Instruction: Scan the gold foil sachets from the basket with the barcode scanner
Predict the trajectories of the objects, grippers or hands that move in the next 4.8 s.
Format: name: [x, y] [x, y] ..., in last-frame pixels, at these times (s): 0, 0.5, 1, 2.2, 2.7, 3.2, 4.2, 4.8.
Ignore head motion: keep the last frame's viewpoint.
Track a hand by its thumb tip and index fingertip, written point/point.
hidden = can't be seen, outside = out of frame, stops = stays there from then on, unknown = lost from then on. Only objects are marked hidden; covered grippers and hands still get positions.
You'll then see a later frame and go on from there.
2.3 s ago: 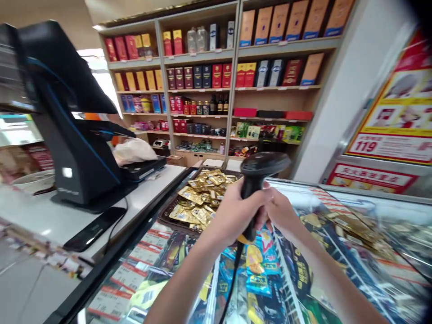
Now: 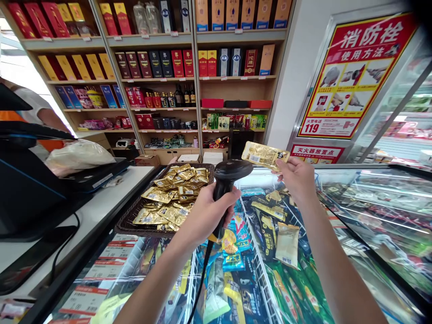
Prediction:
black barcode scanner: [225, 183] [211, 176] [184, 169] [161, 164] [162, 165] [150, 165] [219, 177] [222, 180]
gold foil sachet: [265, 156] [299, 193] hidden hidden hidden hidden hidden hidden
left hand: [242, 191]/[235, 200] [227, 182]/[221, 190] [203, 178]/[193, 188] [184, 171]/[179, 177] [185, 171]/[178, 179] [172, 170]/[169, 178] [235, 184]/[228, 193] [239, 190]/[232, 197]
right hand: [276, 160]/[276, 161] [312, 190]/[315, 190] [294, 180]/[306, 187] [182, 225]/[182, 225] [176, 221]/[181, 216] unknown

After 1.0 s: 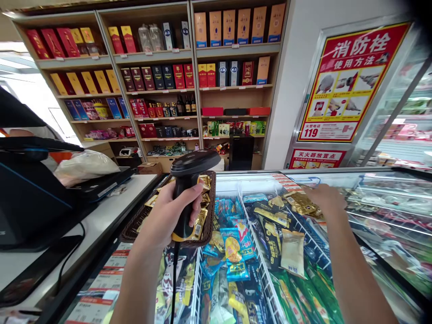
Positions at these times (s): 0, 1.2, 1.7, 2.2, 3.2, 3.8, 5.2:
black barcode scanner: [188, 178] [167, 175] [167, 176] [157, 176] [220, 185] [223, 188] [181, 177]
left hand: [205, 186]/[196, 196] [188, 181]/[183, 186] [188, 180]/[182, 188] [177, 180]/[174, 187] [236, 192]/[229, 200] [240, 197]/[233, 204] [198, 184]/[192, 194]
right hand: [295, 185]/[307, 192] [185, 232]/[185, 232] [180, 229]/[184, 224] unknown

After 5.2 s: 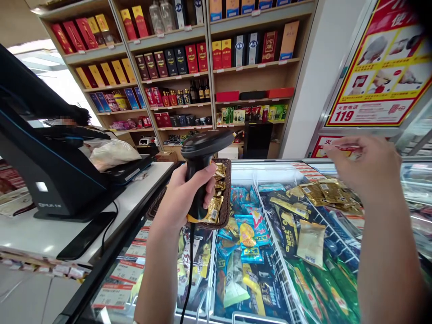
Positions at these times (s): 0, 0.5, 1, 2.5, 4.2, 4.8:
black barcode scanner: [201, 159] [189, 161] [206, 163] [242, 174] [232, 168] [204, 160]
left hand: [219, 166]/[212, 176] [211, 166]/[203, 177] [224, 169]/[218, 176] [258, 180]/[250, 191] [249, 176]/[241, 184] [221, 165]/[218, 170]
right hand: [325, 149]/[330, 150] [211, 210]/[209, 206] [211, 208]/[213, 188] [295, 146]/[296, 145] [326, 178]/[335, 175] [218, 201]/[215, 201]

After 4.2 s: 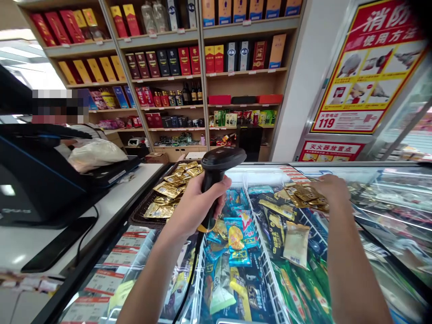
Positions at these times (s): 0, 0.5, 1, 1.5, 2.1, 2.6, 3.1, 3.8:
black barcode scanner: [215, 173] [186, 165] [187, 166] [192, 165] [185, 165] [181, 164] [181, 163] [196, 165]
gold foil sachet: hidden hidden hidden hidden hidden [200, 214] [223, 182] [251, 145]
left hand: [232, 181]/[224, 189] [203, 170]/[200, 175] [204, 171]/[198, 181] [209, 172]/[206, 180] [205, 171]/[200, 178] [199, 169]/[196, 173] [201, 170]/[196, 174] [215, 171]/[207, 180]
right hand: [309, 182]/[317, 179] [205, 206]/[203, 205] [197, 215]/[199, 208] unknown

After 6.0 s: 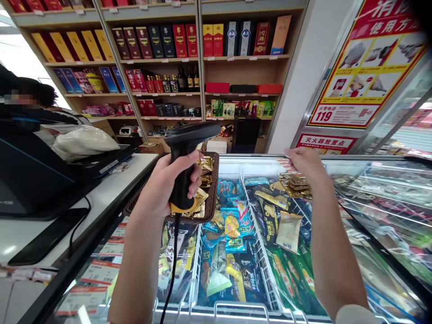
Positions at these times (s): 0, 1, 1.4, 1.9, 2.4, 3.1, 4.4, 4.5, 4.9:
black barcode scanner: [184, 153] [180, 145] [179, 145] [181, 144] [204, 154] [225, 166] [196, 152] [190, 149] [172, 143]
gold foil sachet: hidden hidden [206, 181] [202, 188] [261, 137] [264, 145] hidden hidden hidden
left hand: [204, 156]/[197, 163] [197, 151]/[191, 160] [197, 152]/[195, 157] [198, 152]/[193, 161] [224, 160]/[214, 168] [241, 173]/[233, 182] [214, 155]/[204, 165] [207, 155]/[199, 164] [189, 150]/[189, 154]

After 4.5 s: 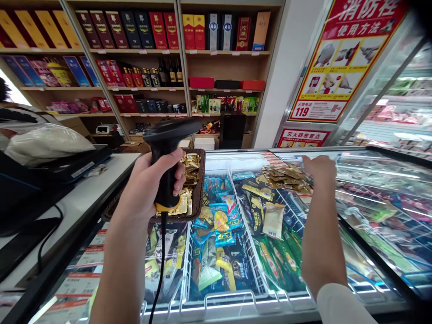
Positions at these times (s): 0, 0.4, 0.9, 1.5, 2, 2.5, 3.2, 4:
black barcode scanner: [166, 148] [145, 142] [154, 145] [159, 148] [159, 147] [205, 163] [214, 166] [213, 165]
gold foil sachet: hidden hidden hidden hidden [206, 160] [246, 148] [244, 145] [240, 148]
left hand: [185, 153]/[178, 163] [165, 150]/[167, 154] [174, 151]/[169, 159] [179, 154]/[172, 162] [179, 151]/[173, 162] [223, 168]/[215, 178] [229, 171]/[222, 182] [229, 171]/[221, 182]
right hand: [304, 158]/[310, 164] [206, 171]/[209, 175] [178, 215]/[182, 203] [178, 215]/[187, 212] [212, 166]/[216, 165] [253, 152]/[256, 153] [249, 147]/[257, 149] [244, 151]/[250, 151]

